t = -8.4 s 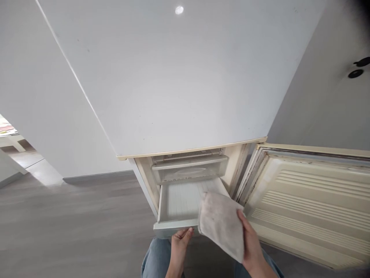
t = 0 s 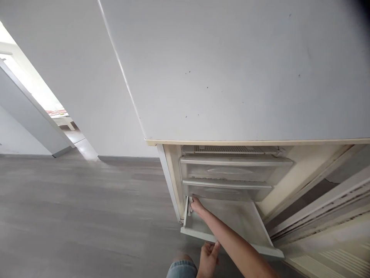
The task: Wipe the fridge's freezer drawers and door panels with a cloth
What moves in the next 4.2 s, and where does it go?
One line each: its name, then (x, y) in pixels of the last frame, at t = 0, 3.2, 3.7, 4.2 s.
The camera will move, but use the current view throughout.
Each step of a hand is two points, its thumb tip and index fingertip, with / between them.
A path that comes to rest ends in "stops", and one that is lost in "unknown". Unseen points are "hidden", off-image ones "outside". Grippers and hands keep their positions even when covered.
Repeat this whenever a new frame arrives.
white cleaning cloth: (190, 205) (250, 236) (221, 220) (199, 208)
right hand: (189, 205)/(186, 201) (260, 237)/(256, 237) unknown

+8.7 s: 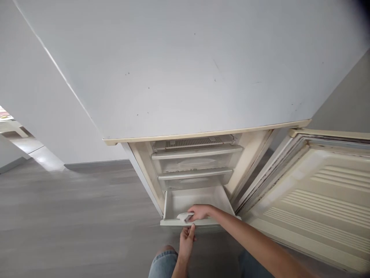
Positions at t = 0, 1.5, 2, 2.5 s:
white cleaning cloth: (184, 217) (179, 221) (182, 210) (229, 233)
translucent freezer drawer: (198, 210) hidden (202, 209) (195, 202)
right hand: (190, 223)/(191, 222) (183, 239)/(176, 230) (189, 208)/(187, 205) (237, 231)/(238, 227)

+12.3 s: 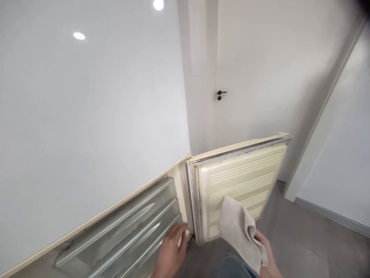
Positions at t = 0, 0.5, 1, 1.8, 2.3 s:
white cleaning cloth: (240, 232) (286, 197) (200, 162) (238, 151) (276, 145)
left hand: (185, 234)/(189, 229) (215, 143)/(216, 149) (186, 157)/(190, 150) (202, 208)/(204, 203) (220, 152)/(214, 154)
right hand: (246, 228)/(246, 237) (285, 203)/(280, 204) (199, 168)/(195, 155) (239, 153)/(232, 147) (282, 143)/(273, 138)

